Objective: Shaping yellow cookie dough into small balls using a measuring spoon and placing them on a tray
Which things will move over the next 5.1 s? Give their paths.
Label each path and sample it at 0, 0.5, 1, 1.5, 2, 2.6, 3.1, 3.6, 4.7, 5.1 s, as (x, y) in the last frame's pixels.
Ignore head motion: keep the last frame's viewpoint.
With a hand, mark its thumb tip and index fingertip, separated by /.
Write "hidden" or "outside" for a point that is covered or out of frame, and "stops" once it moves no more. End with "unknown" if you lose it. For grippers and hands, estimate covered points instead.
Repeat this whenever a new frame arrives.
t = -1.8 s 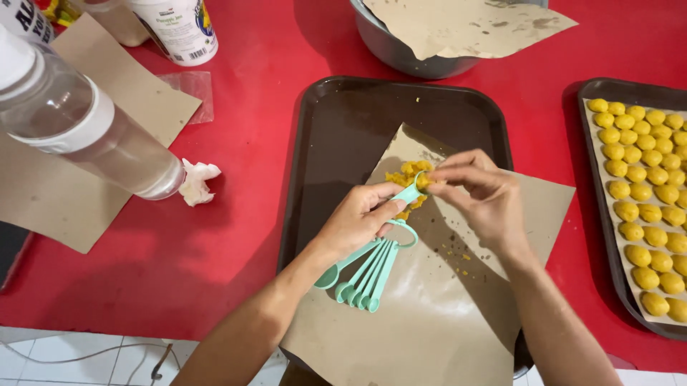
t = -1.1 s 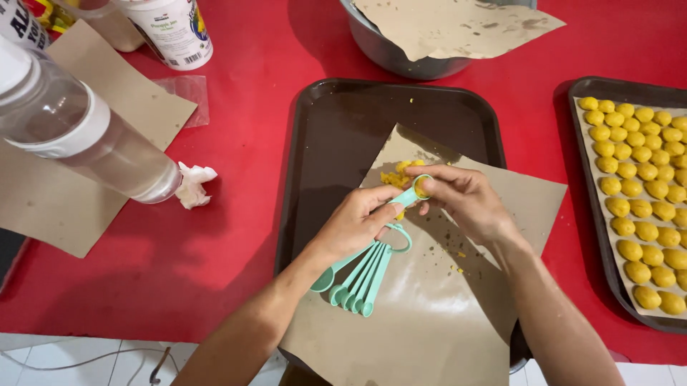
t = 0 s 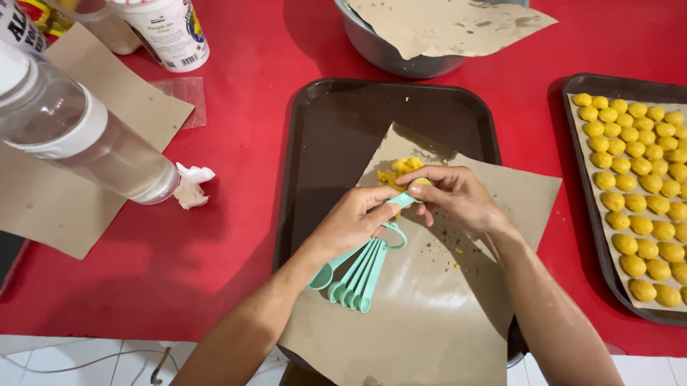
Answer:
mint green measuring spoon set: (368, 253) (370, 253) (371, 254) (372, 250) (371, 253) (369, 251) (378, 243) (375, 225) (364, 243) (380, 240)
yellow dough ball: (420, 186) (421, 188) (424, 189) (417, 181) (420, 188) (487, 173) (550, 159) outside hidden hidden
left hand: (399, 207)/(412, 205) (397, 206)/(410, 205) (400, 208)/(413, 204) (395, 207)/(407, 207) (399, 210)/(411, 210) (392, 208)/(399, 199) (385, 210)/(394, 206) (373, 204)/(389, 199) (370, 208)/(376, 199) (397, 200)/(409, 204)
right hand: (412, 189)/(399, 182) (418, 194)/(402, 177) (429, 179)/(403, 174) (417, 189)/(409, 161) (411, 198)/(410, 176) (438, 183)/(429, 167) (548, 163)/(537, 149) outside outside (526, 240)/(513, 215)

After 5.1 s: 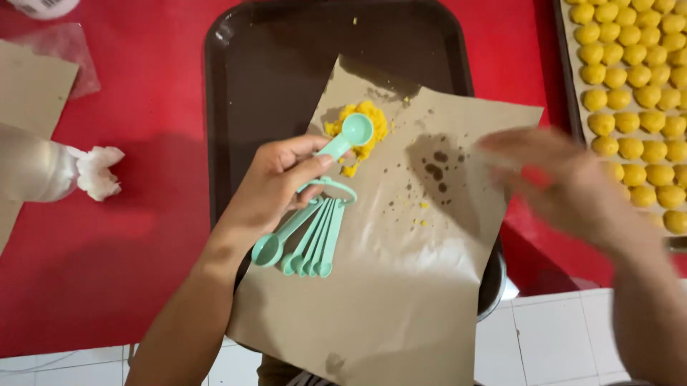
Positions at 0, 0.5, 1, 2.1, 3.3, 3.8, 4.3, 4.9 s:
mint green measuring spoon set: (319, 209) (312, 215) (313, 218) (314, 219) (321, 220) (315, 221) (317, 227) (316, 235)
yellow dough ball: hidden hidden hidden hidden (346, 125) (359, 135) (364, 127) (362, 139)
left hand: (333, 157)/(352, 159) (337, 162)/(353, 165) (336, 162)/(346, 169) (336, 158)/(353, 154) (342, 168)/(356, 165) (340, 166)/(355, 164) (339, 160)/(353, 158) (347, 171)/(357, 170)
right hand: (496, 183)/(480, 155) (428, 228)/(401, 211) (438, 253)/(413, 239) (369, 140)/(369, 133) (364, 147)/(350, 144) (364, 147)/(362, 126) (382, 131)/(384, 110) (337, 144)/(336, 132)

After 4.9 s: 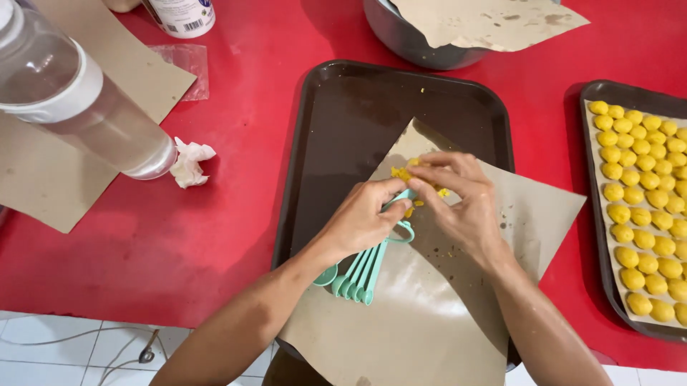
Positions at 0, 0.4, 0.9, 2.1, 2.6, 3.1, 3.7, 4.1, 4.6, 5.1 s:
mint green measuring spoon set: (367, 255) (371, 253) (371, 249) (375, 240) (372, 239) (369, 241) (370, 239) (371, 251) stops
yellow dough ball: (426, 181) (423, 187) (433, 180) (432, 169) (424, 168) (417, 170) (421, 170) (428, 187) (434, 181) (431, 189)
left hand: (406, 205)/(414, 206) (405, 203)/(413, 206) (406, 200)/(419, 201) (407, 185)/(418, 188) (400, 189)/(413, 187) (401, 188)/(414, 189) (402, 191)/(415, 186) (410, 199)/(422, 198) (408, 200)/(423, 196) (407, 205)/(420, 201)
right hand: (409, 180)/(410, 170) (419, 175)/(412, 168) (428, 194)/(420, 163) (441, 184)/(436, 154) (434, 172)/(434, 154) (425, 171)/(424, 165) (432, 165)/(433, 149) (422, 176)/(416, 166) (434, 166)/(415, 165) (427, 178)/(419, 177)

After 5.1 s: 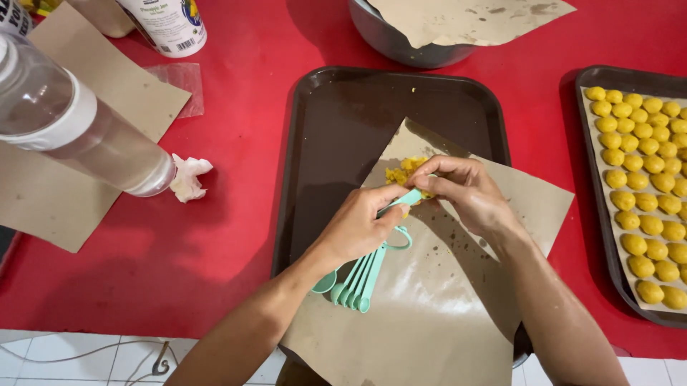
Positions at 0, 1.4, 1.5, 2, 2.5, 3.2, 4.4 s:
mint green measuring spoon set: (368, 257) (372, 241) (372, 241) (374, 244) (372, 241) (370, 252) (373, 249)
yellow dough ball: (425, 191) (414, 167) (414, 168) (417, 173) (416, 169) (424, 178) (425, 176)
left hand: (402, 208)/(415, 203) (393, 188)/(404, 185) (395, 189)/(408, 188) (400, 195)/(416, 192) (395, 194)/(409, 190) (401, 197)/(415, 195) (402, 200)/(417, 191)
right hand: (421, 180)/(413, 179) (417, 187)/(422, 159) (419, 182)/(423, 159) (422, 176)/(421, 163) (430, 171)/(432, 164) (426, 172)/(412, 157) (440, 160)/(409, 152)

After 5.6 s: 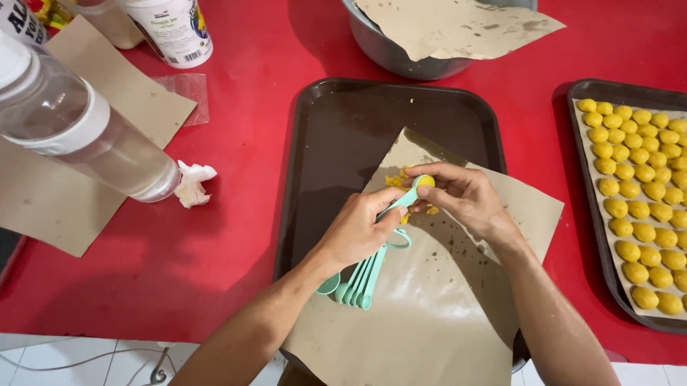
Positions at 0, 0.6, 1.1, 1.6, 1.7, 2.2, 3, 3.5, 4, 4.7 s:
mint green measuring spoon set: (371, 254) (370, 246) (374, 233) (371, 222) (371, 222) (369, 224) (375, 243) (372, 249) stops
yellow dough ball: (425, 184) (612, 173) outside outside outside outside hidden hidden hidden hidden
left hand: (401, 214)/(416, 208) (388, 207)/(394, 203) (378, 205)/(384, 202) (370, 200)/(380, 191) (369, 201)/(379, 192) (368, 200)/(375, 192) (396, 204)/(405, 199) (395, 207)/(405, 203) (396, 212)/(407, 209) (399, 216)/(409, 214)
right hand: (418, 194)/(409, 172) (461, 175)/(457, 155) outside outside outside outside (427, 235)/(437, 183) (434, 205)/(437, 186) (444, 208)/(440, 181) (460, 204)/(457, 191)

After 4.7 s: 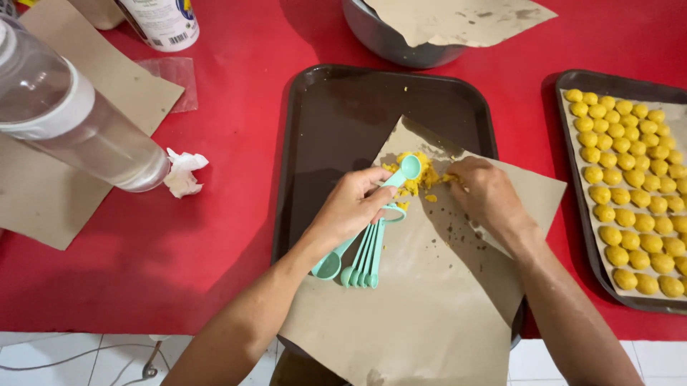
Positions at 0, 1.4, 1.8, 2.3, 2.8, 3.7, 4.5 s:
mint green measuring spoon set: (368, 229) (369, 237) (366, 240) (369, 239) (365, 242) stops
yellow dough ball: (449, 178) (414, 173) (413, 174) (415, 167) (415, 171) (415, 175) (418, 167)
left hand: (394, 193)/(403, 191) (398, 197)/(411, 193) (400, 196)/(410, 190) (398, 182)/(410, 179) (396, 188)/(408, 184) stops
right hand: (451, 184)/(447, 171) (418, 176)/(415, 170) (411, 172)/(411, 161) (422, 173)/(419, 155) (420, 170)/(419, 158) (416, 165)/(408, 158) (410, 174)/(401, 148)

